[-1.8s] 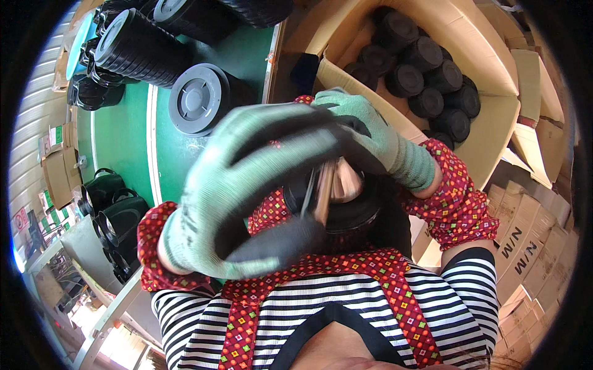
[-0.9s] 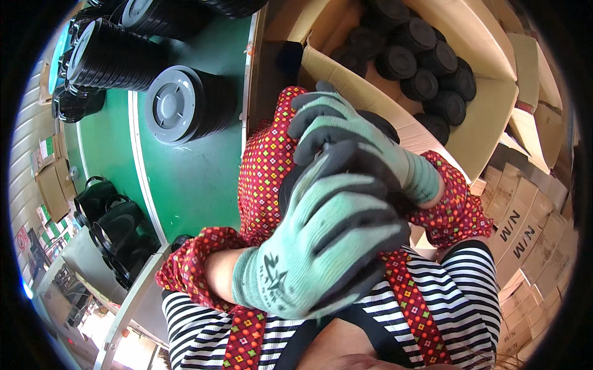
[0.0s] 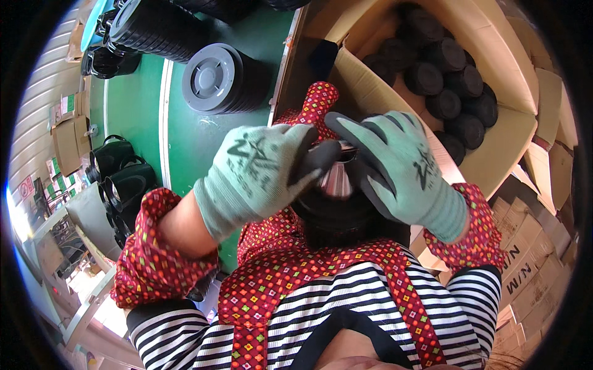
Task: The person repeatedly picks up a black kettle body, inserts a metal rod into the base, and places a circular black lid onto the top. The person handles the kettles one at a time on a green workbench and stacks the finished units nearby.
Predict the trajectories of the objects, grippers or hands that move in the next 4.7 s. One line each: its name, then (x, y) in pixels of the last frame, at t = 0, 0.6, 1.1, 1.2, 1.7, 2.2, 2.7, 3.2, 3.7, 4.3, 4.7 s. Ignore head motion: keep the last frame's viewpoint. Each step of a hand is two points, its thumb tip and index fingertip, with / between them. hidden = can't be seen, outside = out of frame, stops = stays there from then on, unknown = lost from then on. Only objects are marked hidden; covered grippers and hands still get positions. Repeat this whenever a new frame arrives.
metal T-handle tool: (337, 171) (373, 160) (414, 157) (403, 152) (343, 127) (348, 131) (237, 146) (204, 171) (204, 177) stops
black kettle body: (338, 227) (338, 227) (338, 227) (338, 227) (338, 227) (338, 227) (338, 227) (281, 195) (130, 121) (132, 61) (132, 61)
round black lid: (335, 202) hidden hidden hidden hidden hidden (340, 171) (306, 110) hidden hidden hidden
left hand: (295, 172)/(308, 120) (330, 185)/(359, 145) (376, 219)/(410, 190) (413, 209)/(435, 177) (406, 265)/(421, 237) (307, 224)/(319, 202) (204, 172)/(220, 162) (249, 218)/(206, 183) (141, 142)/(145, 132) (138, 127)/(111, 137) (141, 179)/(133, 183)
right hand: (354, 170)/(340, 120) (399, 160)/(381, 129) (297, 133)/(276, 133) (303, 132)/(286, 133) (338, 155)/(329, 148) (367, 132)/(356, 108) (360, 175)/(350, 128) (336, 167)/(342, 105) (246, 167)/(241, 152) (254, 169)/(252, 157) (230, 175)/(221, 153)

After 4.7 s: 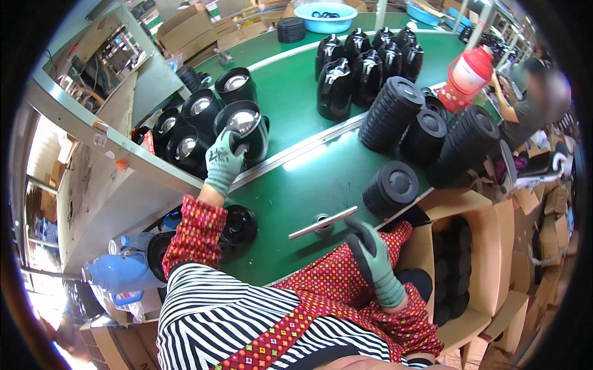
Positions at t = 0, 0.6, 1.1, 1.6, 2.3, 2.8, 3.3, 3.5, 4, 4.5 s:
black kettle body: (243, 131) (385, 253) (343, 257) (331, 240) (386, 274) (398, 298) (401, 313) (399, 304) (393, 304) (396, 289)
round black lid: (398, 182) (398, 182) (398, 182) (399, 186) (426, 291) (435, 324) (429, 328) (435, 331) (427, 329) (435, 305)
left hand: (244, 149)/(236, 141) (324, 241)/(335, 210) (334, 252)/(356, 238) (327, 234)/(348, 225) (356, 267)/(367, 241) (368, 278)/(382, 254) (382, 282)/(404, 264) (370, 263)/(385, 247) (367, 269)/(386, 257) (364, 257)/(371, 243)
right hand: (349, 238)/(349, 220) (417, 266)/(409, 241) (388, 248)/(383, 220) (387, 200)/(407, 166) (425, 299)/(432, 264) (445, 306)/(432, 275) (449, 305)/(431, 278) (429, 338)/(456, 290) (399, 351)/(447, 299) (447, 294)/(449, 271)

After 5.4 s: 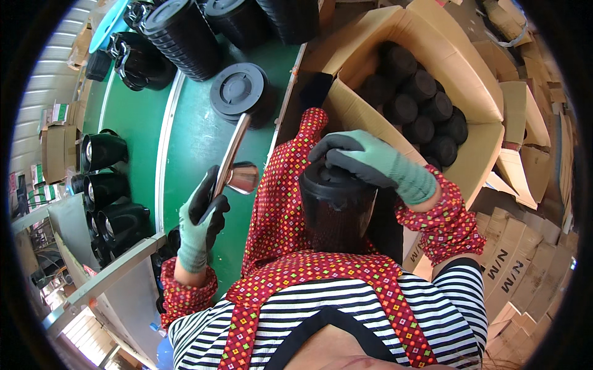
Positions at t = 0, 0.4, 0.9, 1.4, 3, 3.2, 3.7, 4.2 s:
metal T-handle tool: (234, 165) (335, 116) (336, 134) (346, 121) (277, 122) (230, 172) (218, 184) (200, 201)
black kettle body: (337, 213) (342, 206) (342, 206) (342, 206) (342, 206) (336, 205) (206, 172) (116, 97)
round black lid: (337, 178) (342, 167) (343, 173) (344, 178) (337, 166) (336, 164) hidden hidden
left hand: (223, 199)/(214, 170) (307, 188)/(314, 115) (400, 174)/(400, 147) (272, 208)/(306, 206) (249, 147)/(242, 128) (224, 192)/(216, 182) (216, 234)/(184, 194) (117, 106)/(120, 111)
right hand: (328, 153)/(316, 152) (317, 117)/(306, 103) (331, 159)/(318, 143) (352, 181)/(342, 140) (367, 174)/(364, 111) (349, 208)/(342, 155) (278, 92)/(259, 89) (274, 179)/(261, 164)

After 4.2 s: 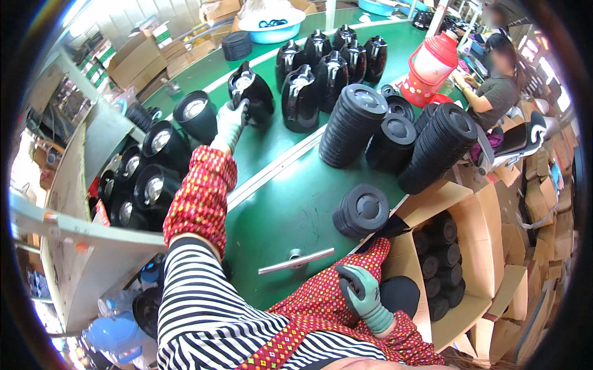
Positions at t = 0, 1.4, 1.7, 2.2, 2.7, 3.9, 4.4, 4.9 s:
black kettle body: (251, 94) (266, 85) stops
black kettle body: (196, 116) (345, 249) (335, 295) (291, 264) (331, 295) (365, 305) (367, 317) (375, 317)
round black lid: (367, 207) (367, 207) (367, 207) (362, 203) (390, 299) (425, 326) (419, 333) (429, 351)
left hand: (243, 101)/(239, 107) (291, 291)/(296, 273) (297, 297)/(314, 256) (279, 270)/(300, 252) (317, 270)/(350, 273) (340, 307)/(348, 276) (347, 298)/(351, 271) (332, 294)/(350, 264)
right hand: (341, 283)/(340, 267) (361, 266)/(354, 239) (390, 302)/(373, 281) (345, 211)/(359, 177) (366, 326)/(394, 270) (410, 327)/(419, 284) (422, 314)/(412, 284) outside/(439, 314)

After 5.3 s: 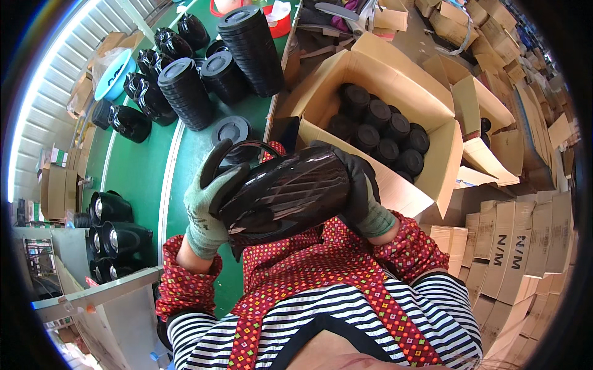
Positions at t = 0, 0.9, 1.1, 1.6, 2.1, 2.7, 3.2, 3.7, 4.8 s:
metal T-handle tool: (208, 212) (208, 212) (208, 212) (223, 202) (289, 119) hidden hidden (301, 142) (306, 148)
black kettle body: (285, 196) (301, 189) (325, 195) (314, 216) (312, 173) (315, 175) stops
round black lid: (352, 183) (356, 170) (351, 148) (311, 185) (307, 150) hidden hidden (302, 167) hidden
left hand: (253, 194)/(241, 164) (243, 192)/(263, 181) (294, 235)/(289, 205) (218, 230)/(211, 207) (282, 175)/(285, 128) (321, 187)/(329, 169) (309, 178)/(299, 131) (286, 159)/(290, 145) (374, 180)/(371, 165)
right hand: (337, 160)/(316, 146) (349, 151)/(333, 139) (345, 149)/(329, 141) (301, 165)/(292, 163) (295, 136)/(288, 130) (300, 161)/(288, 154) (310, 174)/(300, 145) (328, 170)/(308, 137) (291, 166)/(282, 157)

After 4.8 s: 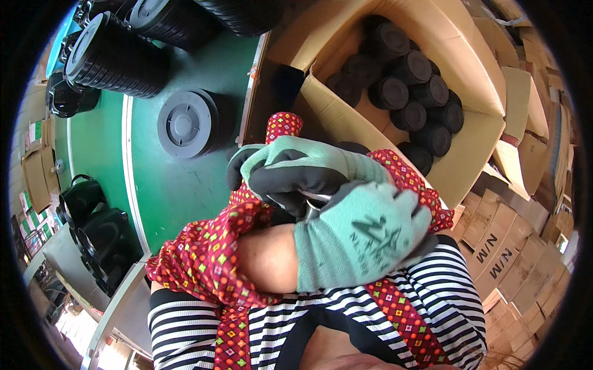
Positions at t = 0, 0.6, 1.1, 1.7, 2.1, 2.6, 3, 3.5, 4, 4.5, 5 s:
metal T-handle tool: (315, 201) (320, 210) (220, 259) (186, 213) (150, 265) stops
black kettle body: (328, 263) (328, 263) (328, 263) (313, 201) (127, 195) (100, 94) stops
black kettle body: (82, 199) (82, 199) (82, 199) (82, 199) (82, 199) (82, 199) (77, 196) (80, 233) (181, 277) (209, 244) (202, 238)
round black lid: hidden (333, 238) (320, 232) (360, 131) hidden hidden hidden hidden hidden hidden hidden
round black lid: (184, 123) (184, 123) (184, 123) (184, 123) (184, 123) (184, 123) (184, 123) (184, 123) (184, 123) (192, 118) (199, 242)
left hand: (403, 247)/(406, 218) (282, 329)/(294, 302) (243, 223)/(252, 198) (238, 216)/(213, 181) (139, 231)/(129, 212) (102, 98)/(99, 110) (86, 165)/(75, 182) (114, 223)/(95, 221) (168, 242)/(151, 216) (212, 244)/(199, 214) (191, 232)/(202, 206)
right hand: (287, 203)/(274, 191) (322, 179)/(323, 164) (332, 169)/(320, 109) (387, 172)/(376, 119) (202, 162)/(187, 141) (237, 164)/(229, 151) (248, 171)/(237, 162) (125, 234)/(112, 157) (229, 278)/(207, 216) (198, 147)/(170, 105) (217, 270)/(180, 190)

